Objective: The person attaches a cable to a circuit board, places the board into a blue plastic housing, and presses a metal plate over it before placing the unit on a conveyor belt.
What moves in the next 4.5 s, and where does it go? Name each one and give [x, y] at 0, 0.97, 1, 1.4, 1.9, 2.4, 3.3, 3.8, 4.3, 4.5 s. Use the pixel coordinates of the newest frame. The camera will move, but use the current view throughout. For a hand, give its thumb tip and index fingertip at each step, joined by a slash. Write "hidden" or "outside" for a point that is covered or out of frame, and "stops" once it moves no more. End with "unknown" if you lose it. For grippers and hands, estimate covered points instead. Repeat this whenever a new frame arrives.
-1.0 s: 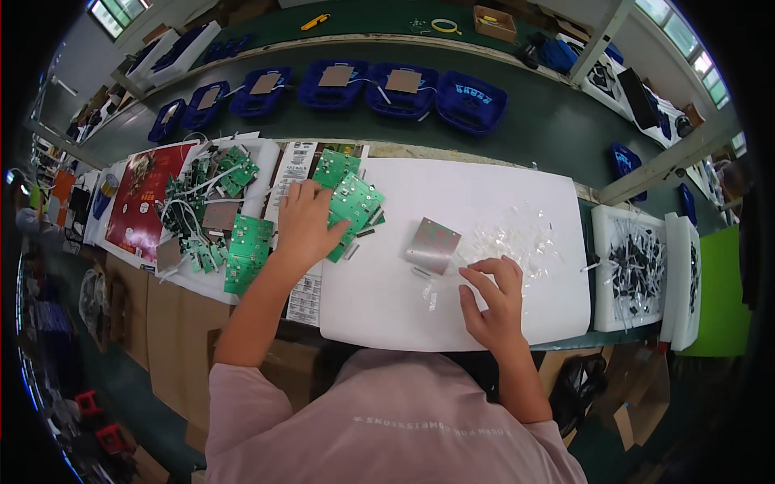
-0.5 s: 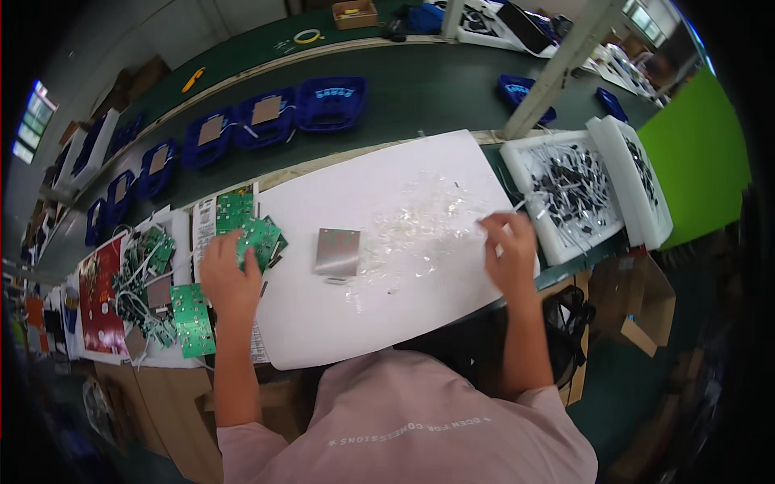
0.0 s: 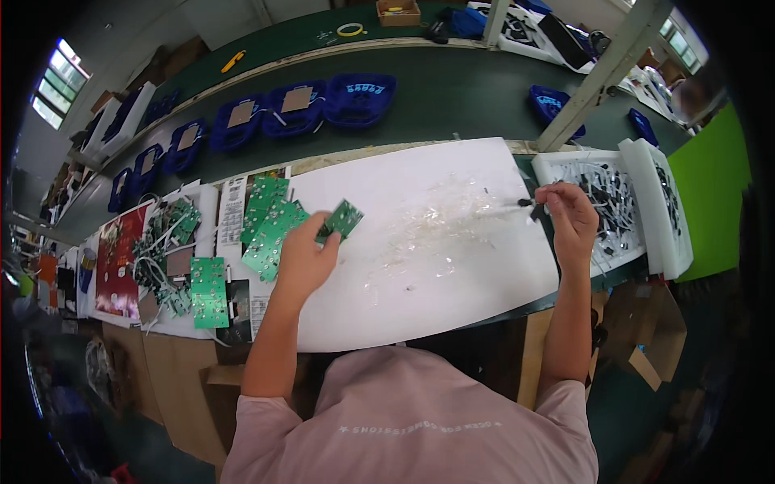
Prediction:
small green circuit board with metal back: [340, 223] [380, 213] [378, 212] [373, 219] [389, 239] [386, 230] [375, 232] stops
white ribbon cable with black wrap: [538, 211] [398, 217] [399, 217] [438, 206] [547, 176] [543, 186] [535, 204] stops
white ribbon cable with black wrap: [523, 203] [488, 187] [488, 187] [488, 187] [488, 187] [476, 183] [398, 215] stops
white ribbon cable with black wrap: hidden [499, 189] [499, 189] [499, 189] [499, 189] [482, 198] [449, 214] [426, 226] stops
left hand: [337, 239]/[333, 221] [392, 231]/[377, 205] [390, 230]/[371, 198] [384, 228]/[367, 193] [398, 246]/[395, 215] [395, 227]/[380, 214] [393, 222]/[371, 210] [394, 223]/[378, 211] stops
right hand: [548, 196]/[545, 191] [410, 201]/[411, 198] [412, 200]/[413, 198] [470, 166]/[466, 168] [536, 166]/[542, 161] [481, 184]/[474, 174] [417, 221]/[410, 214] [419, 226]/[414, 219] stops

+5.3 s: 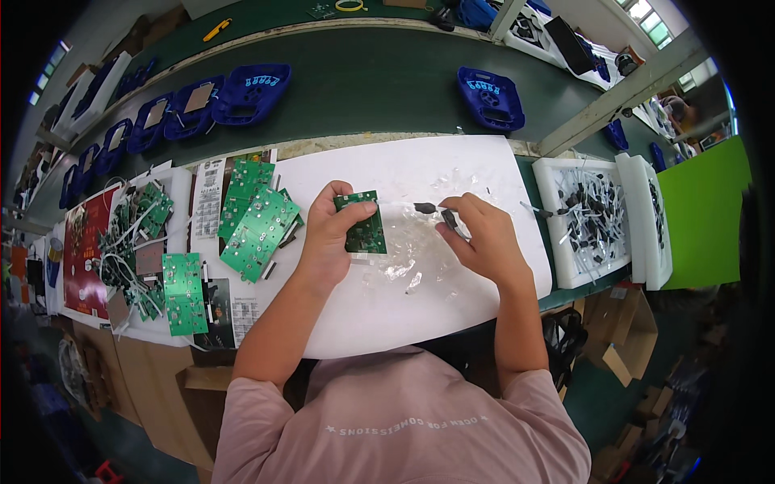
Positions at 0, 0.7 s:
small green circuit board with metal back: [361, 223] [379, 220]
white ribbon cable with black wrap: [449, 219] [502, 228]
right hand: [444, 226]/[447, 210] [405, 262]/[412, 258]

